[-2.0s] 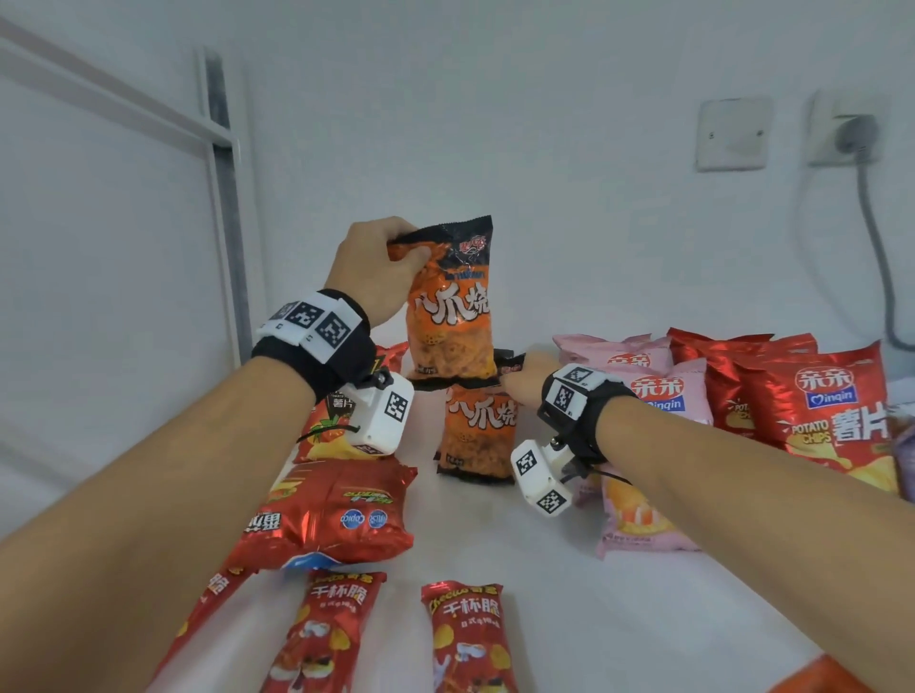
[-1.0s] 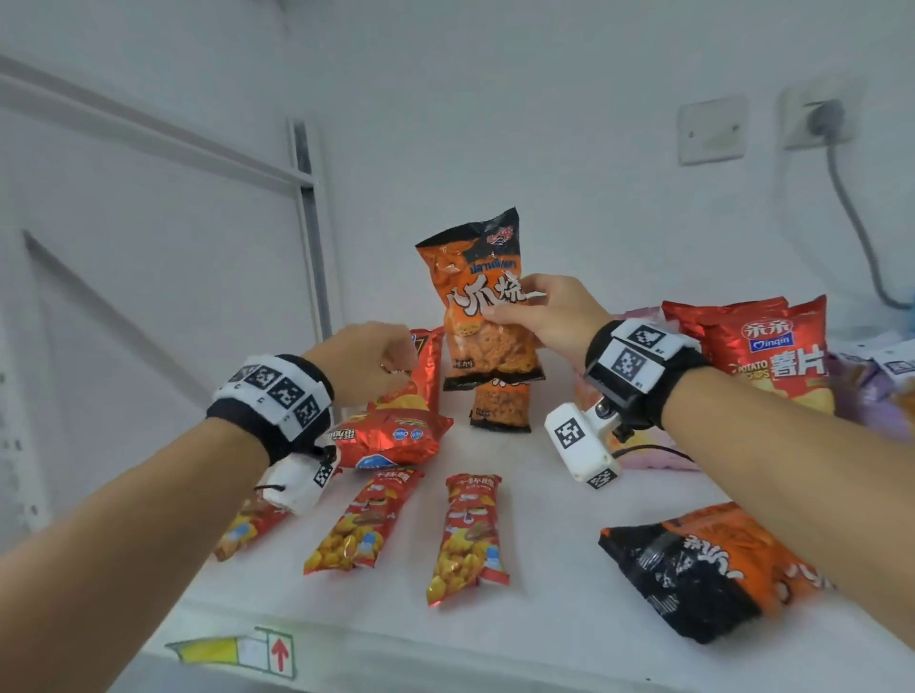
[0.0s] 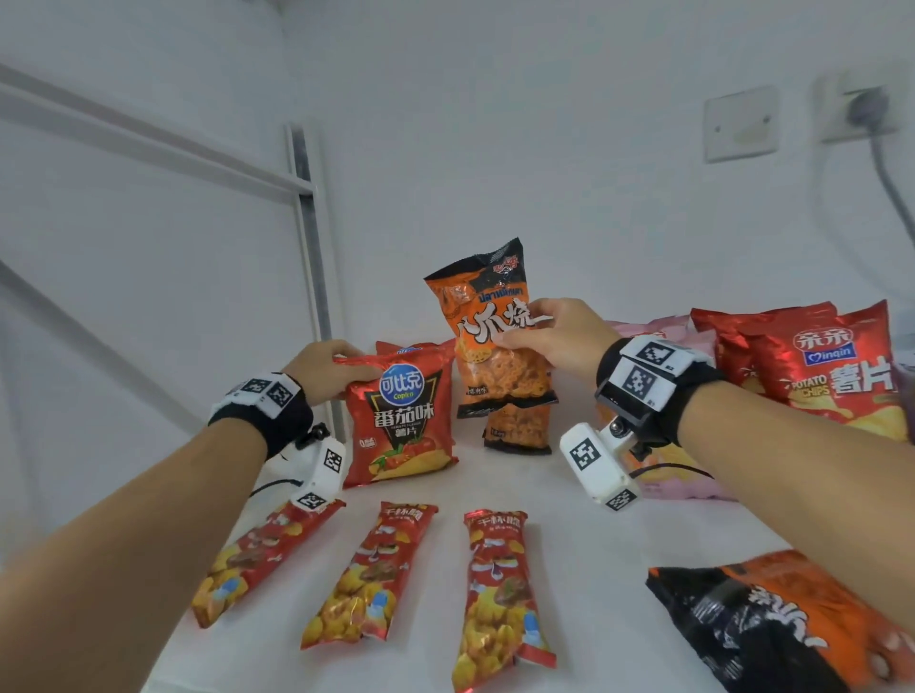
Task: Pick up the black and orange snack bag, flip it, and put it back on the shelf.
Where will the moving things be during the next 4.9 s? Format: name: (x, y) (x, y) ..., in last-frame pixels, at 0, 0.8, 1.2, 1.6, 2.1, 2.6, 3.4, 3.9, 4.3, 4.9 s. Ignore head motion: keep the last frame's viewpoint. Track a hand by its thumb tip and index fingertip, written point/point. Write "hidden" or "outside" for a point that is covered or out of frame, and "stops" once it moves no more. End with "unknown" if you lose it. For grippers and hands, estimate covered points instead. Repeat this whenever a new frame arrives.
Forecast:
black and orange snack bag: (495, 330) (493, 333) (524, 324) (647, 312) (814, 330) (805, 340) (792, 335) (802, 347) (806, 341) (805, 317)
red tomato chips bag: (402, 416) (407, 402) (412, 400) (474, 418) stops
left hand: (381, 368)/(365, 364) (396, 398)/(394, 391) (397, 359)/(353, 348) (602, 247)/(561, 278) (805, 330)/(754, 321) (814, 353)/(741, 345) (804, 328)/(761, 337) (850, 334)/(759, 331) (810, 350)/(758, 328) (810, 351)/(754, 333)
right hand: (489, 334)/(507, 317) (489, 336)/(503, 327) (523, 329)/(538, 318) (654, 317)/(661, 298) (838, 355)/(808, 340) (815, 368)/(798, 345) (859, 347)/(820, 326) (828, 372)/(813, 349) (848, 358)/(813, 341) (865, 332)/(808, 334)

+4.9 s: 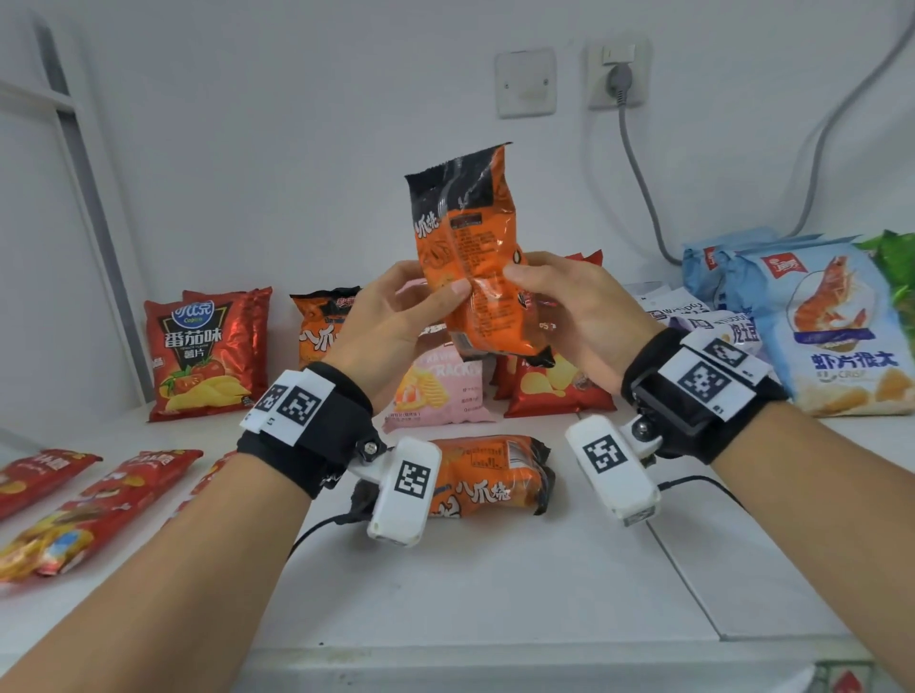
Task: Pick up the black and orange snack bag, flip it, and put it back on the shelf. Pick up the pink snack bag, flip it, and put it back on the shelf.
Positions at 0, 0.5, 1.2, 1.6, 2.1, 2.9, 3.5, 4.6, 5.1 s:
black and orange snack bag: (473, 257) (482, 278) (484, 282) (482, 307) (484, 317) (517, 268) (326, 231) (303, 345) (303, 347)
pink prawn cracker bag: (436, 383) (436, 383) (436, 383) (436, 383) (436, 383) (436, 383) (436, 383) (424, 356) (427, 303)
left hand: (462, 285)/(451, 273) (470, 284)/(458, 286) (474, 287)/(471, 297) (459, 271)/(469, 314) (454, 289)/(462, 326) (463, 305)/(458, 254) (327, 259)/(307, 232) (305, 357)/(304, 346) (291, 316)/(281, 325)
right hand: (502, 269)/(487, 273) (495, 286)/(490, 281) (489, 306)/(490, 285) (503, 277)/(484, 296) (499, 287)/(488, 308) (501, 314)/(516, 268) (444, 269)/(474, 247) (423, 352)/(454, 345) (427, 302)/(444, 283)

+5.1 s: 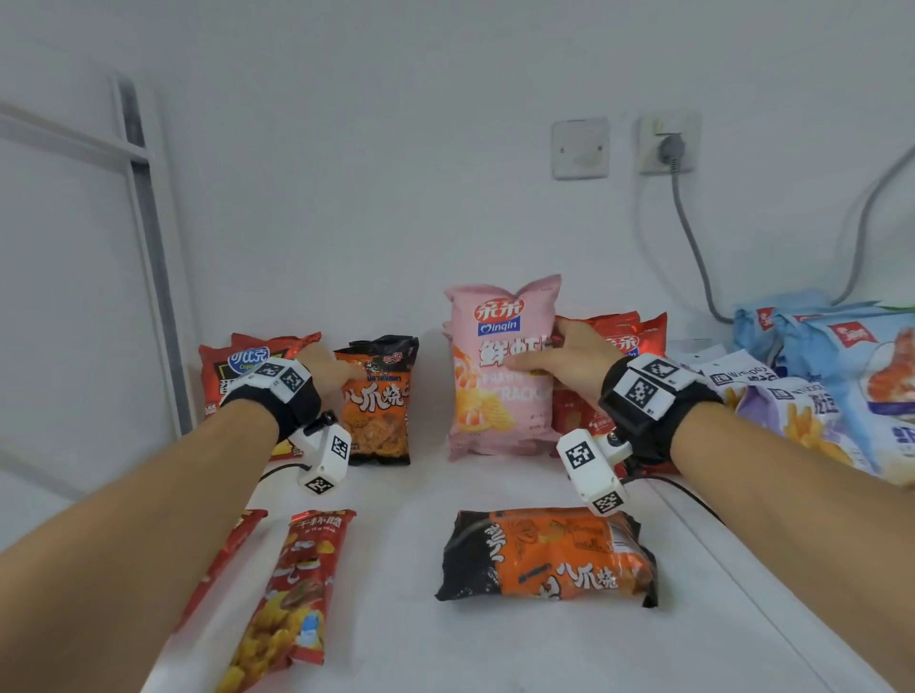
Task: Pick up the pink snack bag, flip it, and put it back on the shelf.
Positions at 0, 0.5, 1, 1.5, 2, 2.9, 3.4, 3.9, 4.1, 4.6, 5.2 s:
black and orange snack bag: (376, 404) (433, 398) stops
pink prawn cracker bag: (503, 364) (772, 366) (810, 381) (807, 383) (799, 379) (806, 392) (819, 384) (822, 395) (823, 379) (801, 378) (809, 400)
left hand: (352, 368)/(341, 376) (629, 315)/(564, 313) (637, 354)/(581, 328) (636, 362)/(578, 334) (616, 349)/(569, 329) (630, 341)/(610, 345) (613, 358)/(595, 338) (638, 369)/(587, 339) (623, 357)/(597, 332) (615, 346)/(582, 334) (637, 346)/(595, 347)
right hand: (501, 362)/(514, 342) (623, 333)/(628, 312) (663, 348)/(633, 333) (681, 336)/(624, 340) (699, 319)/(629, 330) (668, 348)/(637, 346) (679, 345)/(640, 345) (671, 352)/(645, 334) unknown

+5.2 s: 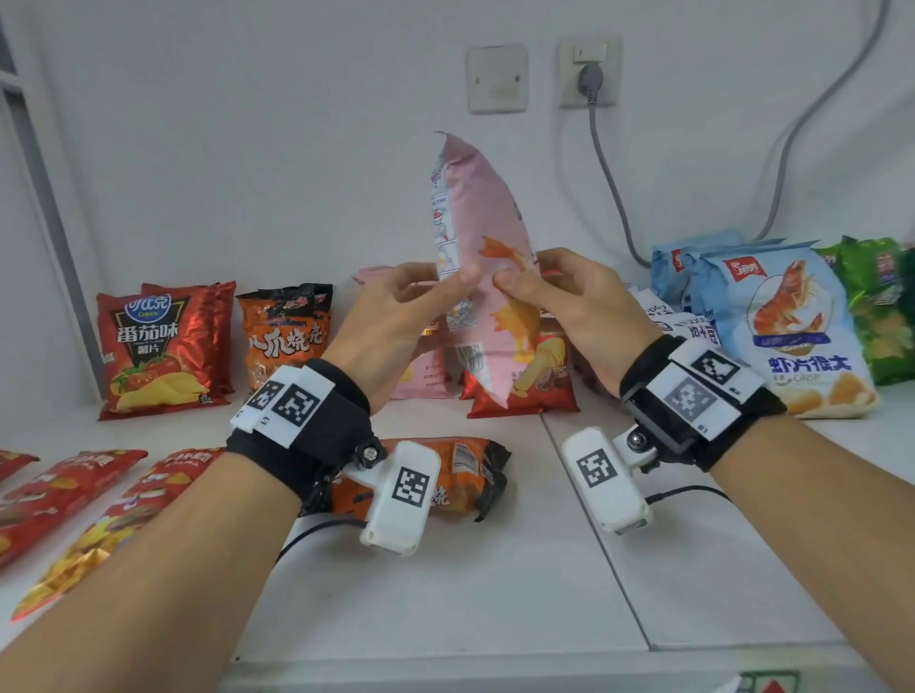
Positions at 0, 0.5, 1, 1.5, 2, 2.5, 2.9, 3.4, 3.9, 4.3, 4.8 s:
pink prawn cracker bag: (483, 269) (486, 263) (496, 317) (490, 324) (505, 273) (497, 245) (546, 212) (547, 208) (545, 210) (459, 255) (382, 309)
pink prawn cracker bag: (419, 372) (419, 372) (419, 372) (419, 372) (419, 372) (419, 372) (415, 324) (407, 321) (379, 262) (278, 217) (183, 225)
left hand: (474, 265)/(461, 276) (466, 260)/(470, 272) (463, 272)/(479, 308) (470, 285)/(477, 327) (461, 325)/(449, 254) (457, 307)/(457, 236) (407, 290)/(391, 299) (401, 331)/(393, 329) (386, 262)/(383, 262) (304, 226)/(289, 214) (237, 234)/(246, 214)
right hand: (506, 274)/(503, 270) (509, 281)/(498, 272) (507, 267)/(487, 286) (505, 283)/(499, 310) (519, 328)/(533, 264) (496, 311)/(517, 246) (533, 263)/(554, 224) (538, 257)/(553, 226) (533, 252)/(545, 231) (455, 273)/(471, 260) (378, 317)/(391, 306)

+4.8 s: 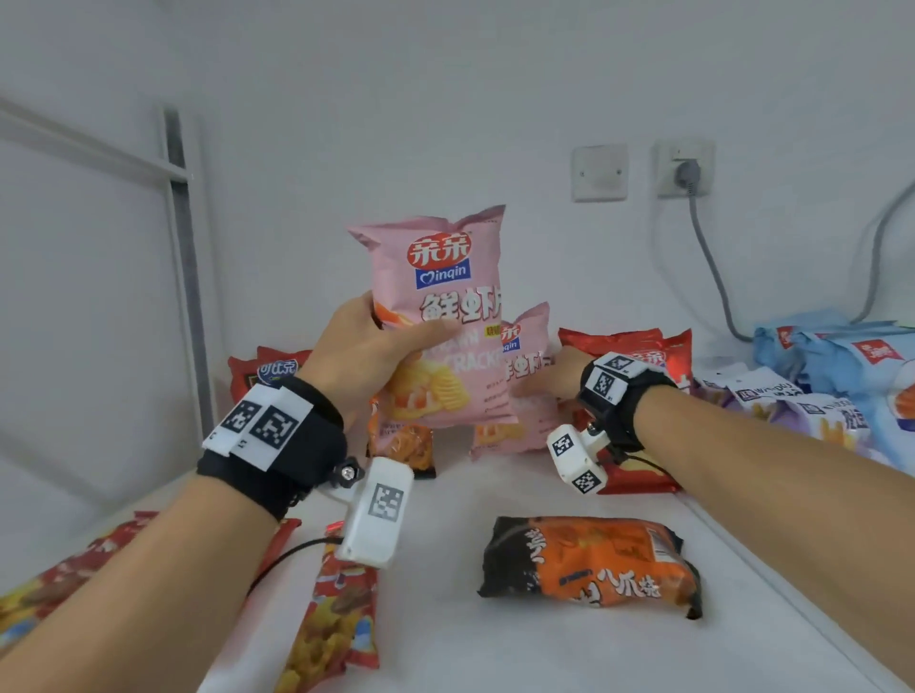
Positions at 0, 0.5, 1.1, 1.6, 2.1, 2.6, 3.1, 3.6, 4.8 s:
pink prawn cracker bag: (520, 383) (520, 400) (551, 454) stops
pink prawn cracker bag: (440, 320) (424, 350) (540, 323) (664, 346) (663, 357) (635, 335) (644, 345) (614, 316) (604, 347)
red Qinqin potato chips bag: (643, 407) (643, 407) (643, 407) (643, 407) (643, 407) (643, 407) (714, 492) (694, 427) (664, 417)
left hand: (454, 322)/(444, 302) (438, 346)/(430, 324) (557, 314)/(514, 299) (673, 343)/(619, 324) (666, 366)/(608, 340) (627, 339)/(585, 326) (636, 341)/(591, 327) (601, 320)/(570, 309) (607, 345)/(558, 330)
right hand: (507, 389)/(520, 378) (513, 410)/(536, 396) (593, 313)/(580, 319) (693, 361)/(666, 343) (689, 375)/(662, 349) (703, 446)/(677, 387) (754, 563)/(690, 456) (699, 383)/(712, 351) (660, 347)/(702, 319)

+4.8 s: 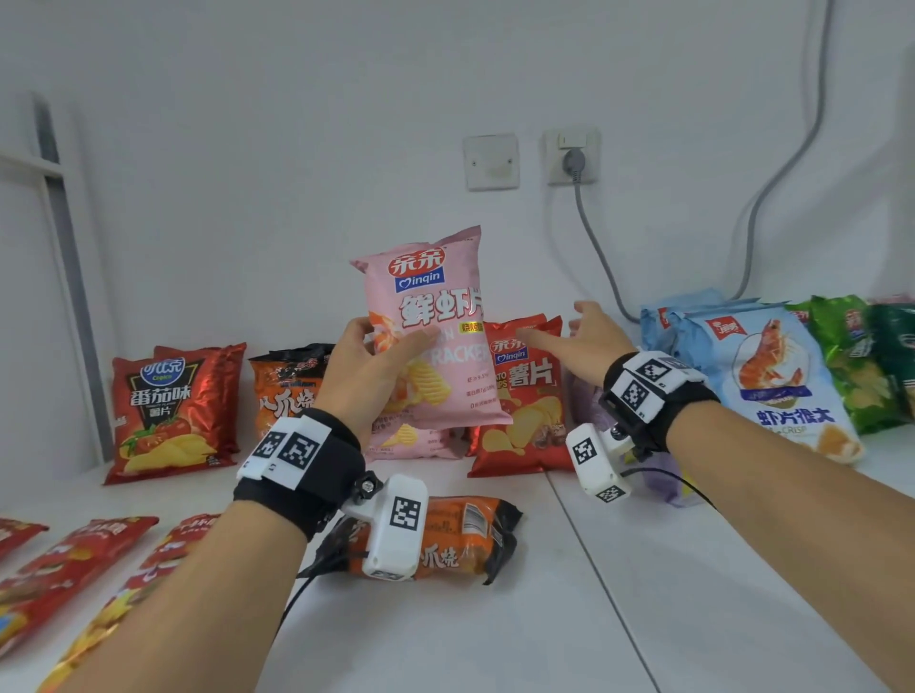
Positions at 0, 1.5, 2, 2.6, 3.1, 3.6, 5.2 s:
pink prawn cracker bag: (430, 332) (473, 333) (463, 360) (479, 356) (483, 332) (482, 317) (489, 382)
red Qinqin potato chips bag: (520, 397) (542, 464) stops
left hand: (434, 329)/(403, 317) (462, 350)/(451, 328) (475, 357)/(471, 341) (470, 352)/(457, 343) (460, 338)/(441, 326) (450, 344)/(451, 325) (469, 346)/(485, 365)
right hand: (514, 330)/(569, 302) (517, 340)/(496, 348) (495, 368)/(489, 340) (495, 369)/(491, 342) (504, 355)/(499, 342) (524, 334)/(487, 343) (505, 344)/(496, 377)

